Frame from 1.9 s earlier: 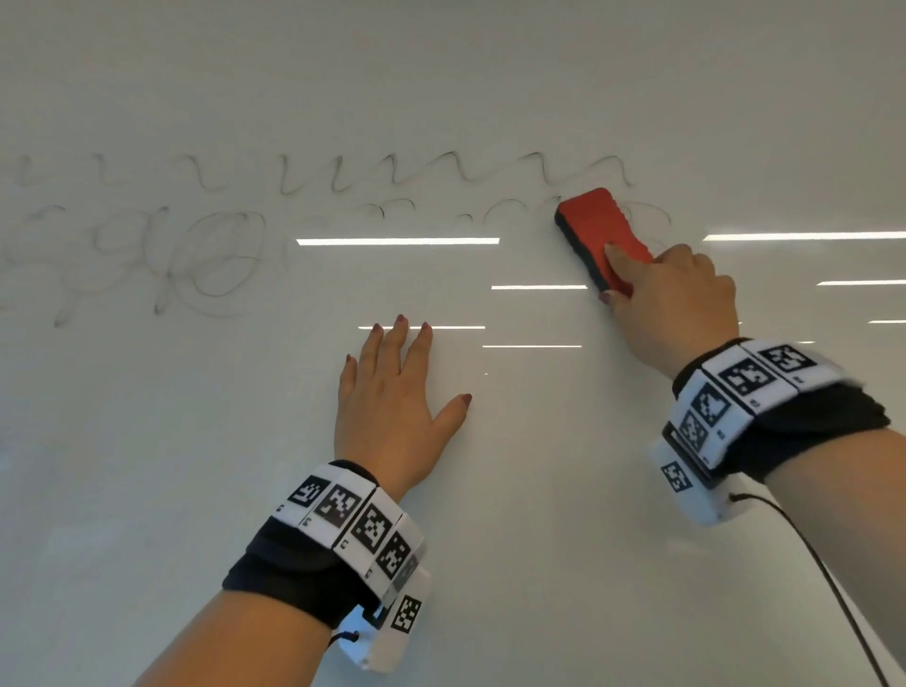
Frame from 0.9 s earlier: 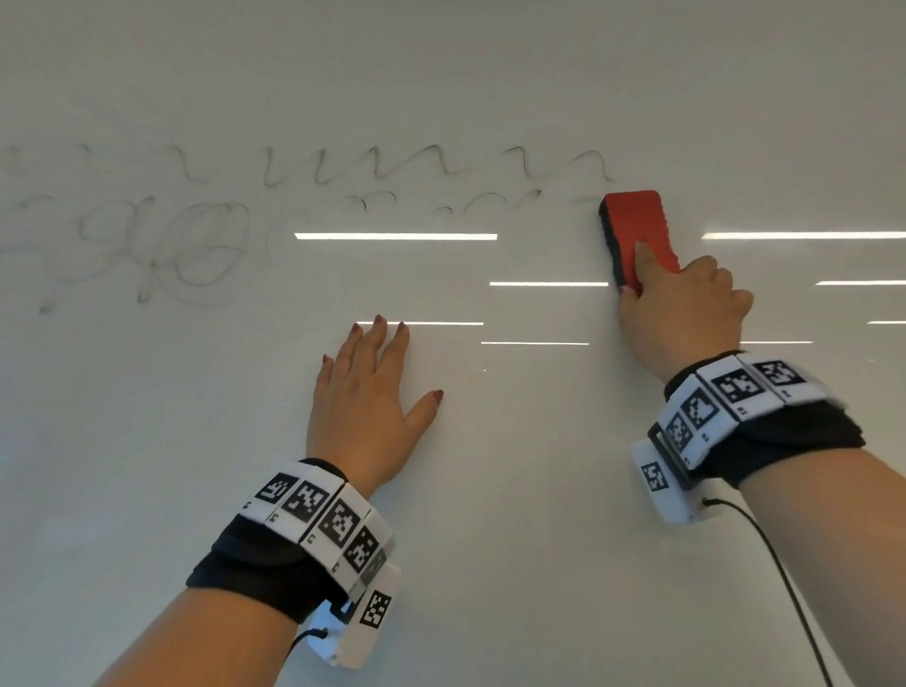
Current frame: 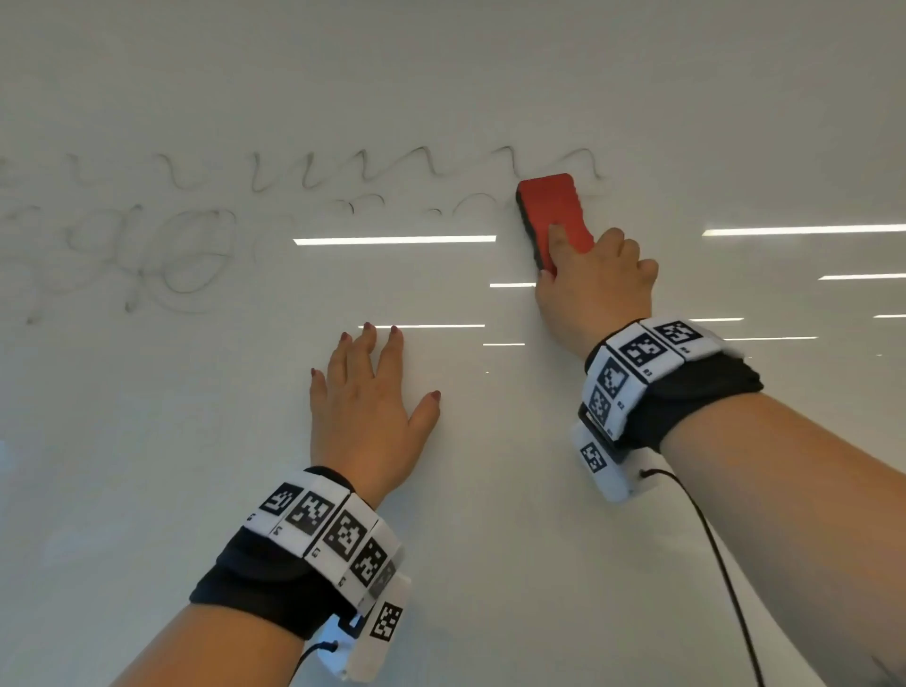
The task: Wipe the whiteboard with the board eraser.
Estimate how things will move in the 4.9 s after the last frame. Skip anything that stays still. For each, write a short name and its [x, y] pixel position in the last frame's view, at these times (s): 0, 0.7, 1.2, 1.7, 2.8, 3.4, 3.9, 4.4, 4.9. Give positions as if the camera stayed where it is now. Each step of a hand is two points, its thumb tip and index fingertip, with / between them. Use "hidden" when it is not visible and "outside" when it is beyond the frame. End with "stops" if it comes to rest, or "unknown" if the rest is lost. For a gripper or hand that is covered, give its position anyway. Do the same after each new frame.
red board eraser: [556, 227] [549, 179] [600, 184] [539, 199] [455, 221] [468, 169] [472, 203] [407, 173] [377, 205]
left hand: [432, 384]/[390, 322] [433, 385]/[396, 320] [435, 384]/[396, 318] [436, 388]/[398, 323] [387, 371]/[351, 300] [380, 371]/[349, 299] [372, 376]/[339, 306] [291, 366]/[260, 298] [282, 368]/[256, 302]
right hand: [552, 268]/[561, 220] [548, 215]/[555, 175] [609, 220]/[611, 189] [542, 238]/[545, 199] [461, 254]/[460, 206] [470, 203]/[475, 172] [478, 234]/[478, 188] [409, 211]/[412, 161] [392, 237]/[385, 189]

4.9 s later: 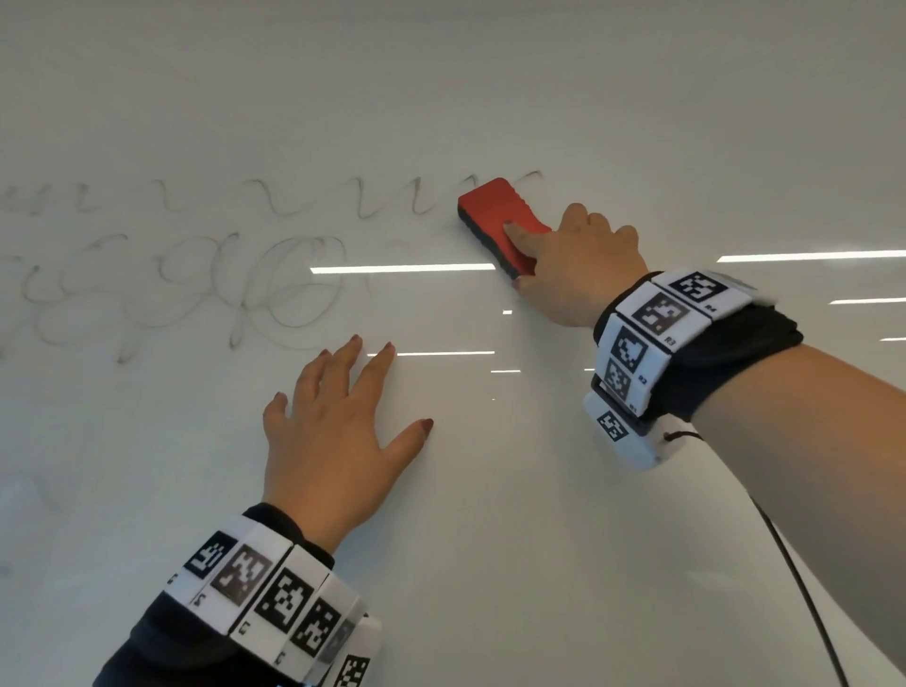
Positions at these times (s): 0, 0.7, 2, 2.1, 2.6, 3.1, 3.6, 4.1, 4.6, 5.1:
red board eraser: [507, 231] [459, 207] [421, 217] [426, 225] [463, 190] [452, 208] [376, 215] [408, 225] [327, 221] [369, 234]
left hand: [425, 412]/[385, 336] [372, 413]/[341, 338] [357, 443]/[344, 352] [355, 444]/[345, 353] [358, 442]/[347, 354] [355, 441]/[343, 353] [346, 445]/[336, 356] [267, 446]/[267, 360] [238, 456]/[248, 367] [229, 461]/[228, 377]
right hand: [526, 265]/[513, 214] [463, 246]/[460, 199] [423, 255]/[429, 210] [432, 262]/[435, 216] [463, 226]/[478, 206] [461, 242]/[460, 200] [393, 250]/[388, 212] [422, 263]/[426, 218] [347, 258]/[340, 217] [386, 268]/[384, 225]

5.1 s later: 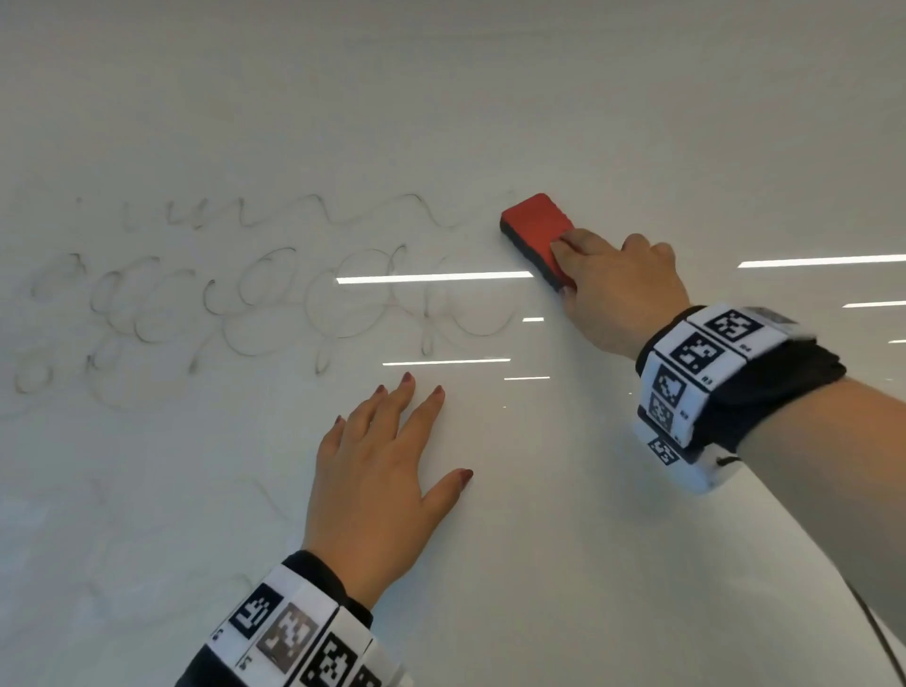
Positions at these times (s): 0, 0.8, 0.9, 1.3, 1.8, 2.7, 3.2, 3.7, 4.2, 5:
red board eraser: [546, 245] [493, 276] [481, 276] [411, 336] [492, 216] [383, 308] [436, 222] [335, 264] [404, 209] [342, 262]
left hand: [468, 467]/[438, 385] [468, 471]/[439, 383] [468, 470]/[440, 386] [466, 473]/[436, 401] [463, 476]/[436, 409] [437, 455]/[402, 370] [361, 449]/[334, 360] [330, 452]/[303, 361] [323, 455]/[301, 361] [321, 458]/[299, 368]
right hand: [569, 278]/[558, 236] [523, 315]/[490, 269] [504, 319]/[472, 273] [445, 366]/[404, 329] [520, 252]/[496, 211] [416, 343]/[373, 307] [463, 261]/[437, 225] [363, 293]/[333, 260] [431, 243]/[411, 207] [374, 293]/[345, 255]

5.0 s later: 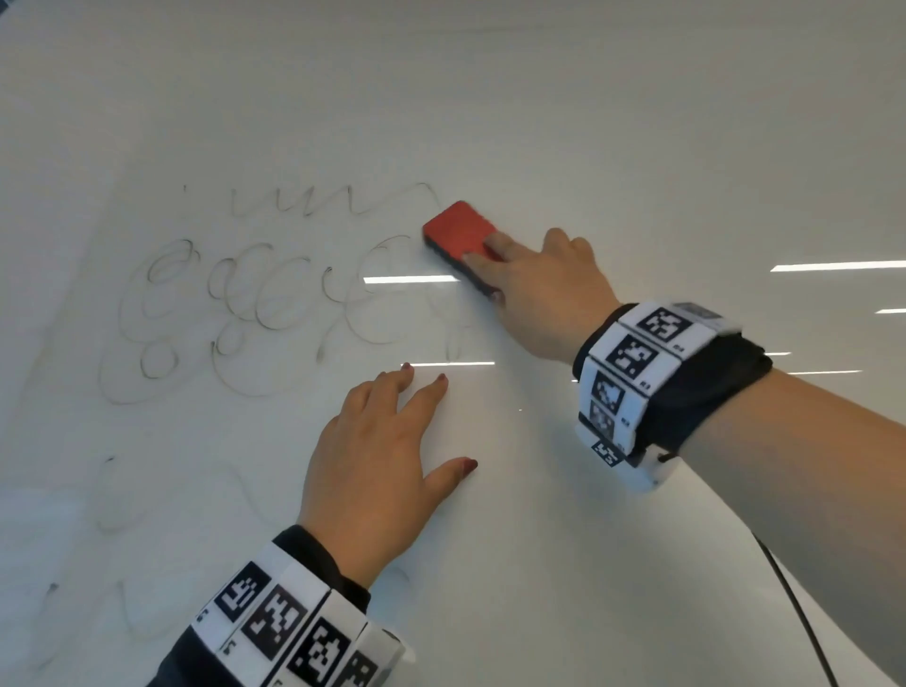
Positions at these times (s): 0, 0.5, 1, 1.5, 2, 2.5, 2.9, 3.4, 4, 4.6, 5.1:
red board eraser: [470, 249] [414, 321] [441, 264] [391, 307] [442, 194] [354, 277] [422, 226] [362, 306] [399, 301] [425, 336] [456, 295]
left hand: [477, 448]/[444, 356] [468, 458]/[441, 363] [451, 462]/[423, 363] [399, 469]/[368, 369] [379, 471]/[370, 372] [372, 474]/[365, 374] [378, 473]/[361, 374] [375, 481]/[355, 382] [389, 355]/[389, 278] [433, 353]/[430, 306] [444, 332]/[452, 269]
right hand: [504, 281]/[470, 243] [443, 360]/[404, 320] [469, 306]/[434, 264] [426, 339]/[387, 301] [466, 236]/[444, 198] [391, 308]/[355, 272] [448, 263]/[421, 223] [402, 334]/[356, 299] [428, 339]/[381, 298] [476, 372]/[491, 292] [488, 390]/[508, 314]

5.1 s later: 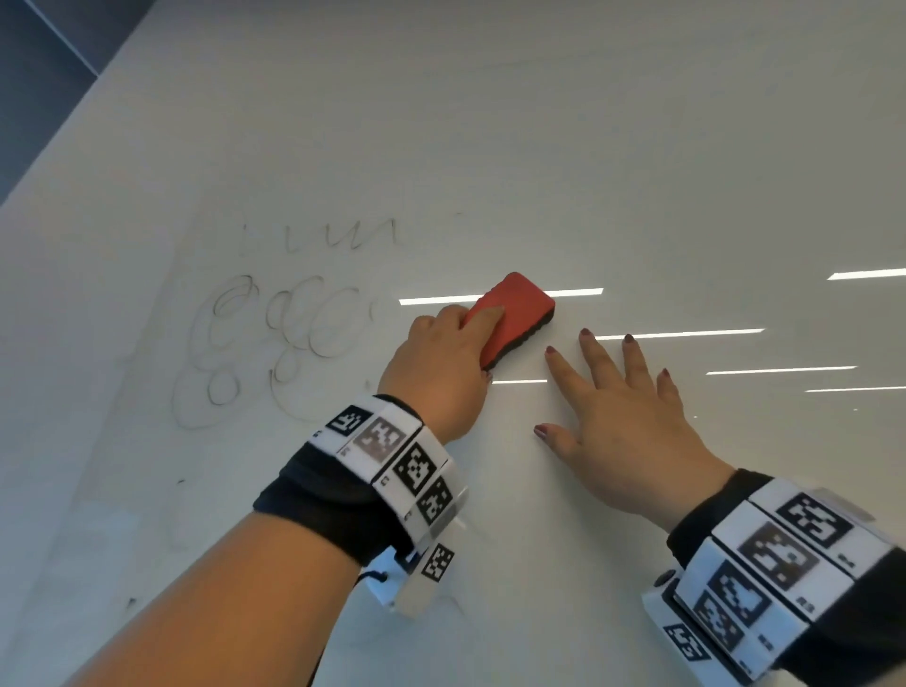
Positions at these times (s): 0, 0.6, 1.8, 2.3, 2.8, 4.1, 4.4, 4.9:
red board eraser: [500, 322] [398, 253] [392, 257] [349, 247] [295, 265] [277, 252] [258, 260] [267, 242]
left hand: [489, 358]/[495, 297] [400, 284]/[390, 247] [396, 294]/[392, 252] [351, 286]/[346, 238] [301, 304]/[293, 259] [278, 289]/[277, 245] [256, 298]/[257, 254] [267, 283]/[267, 236]
right hand: [534, 416]/[552, 339] [509, 406]/[524, 331] [515, 403]/[520, 330] [485, 415]/[488, 342] [460, 418]/[464, 344] [442, 409]/[443, 342] [421, 407]/[421, 345] [389, 413]/[384, 354]

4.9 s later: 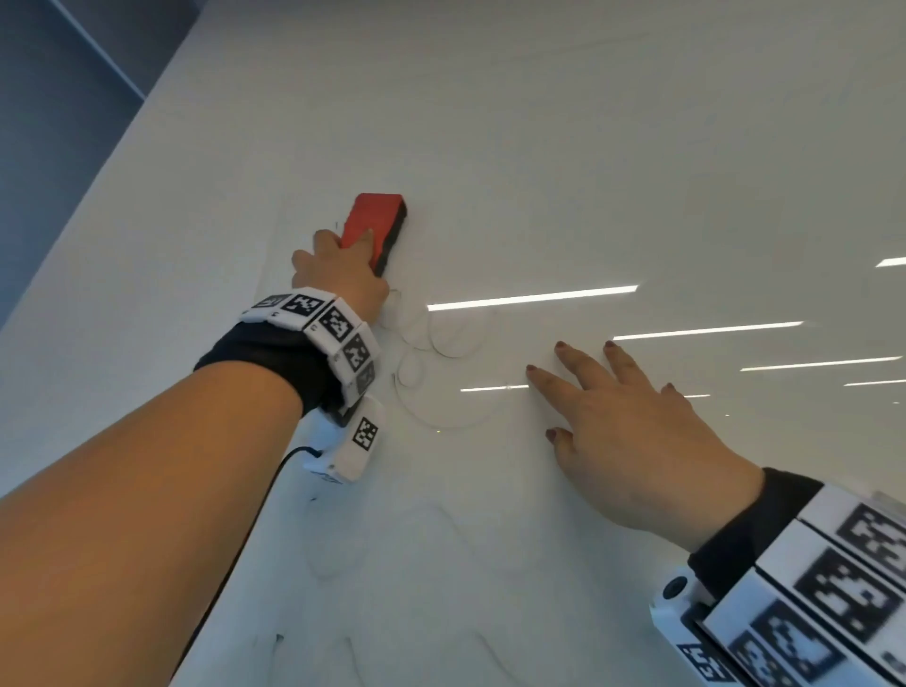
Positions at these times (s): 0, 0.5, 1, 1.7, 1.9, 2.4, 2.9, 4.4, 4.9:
red board eraser: [369, 237] [433, 250] [308, 244] [320, 251] [330, 231] [337, 253] [352, 292] [401, 374] [389, 312]
left hand: [372, 280]/[366, 231] [425, 290]/[427, 240] [316, 286]/[311, 244] [321, 291]/[316, 240] [332, 269]/[329, 227] [328, 296]/[330, 244] [342, 338]/[342, 278] [397, 429]/[392, 356] [384, 363]/[382, 301]
right hand: [548, 415]/[528, 350] [547, 416]/[529, 351] [543, 417]/[528, 352] [541, 422]/[531, 354] [535, 420]/[530, 354] [531, 420]/[528, 354] [543, 428]/[530, 356] [547, 438]/[533, 368] [587, 457]/[557, 382]

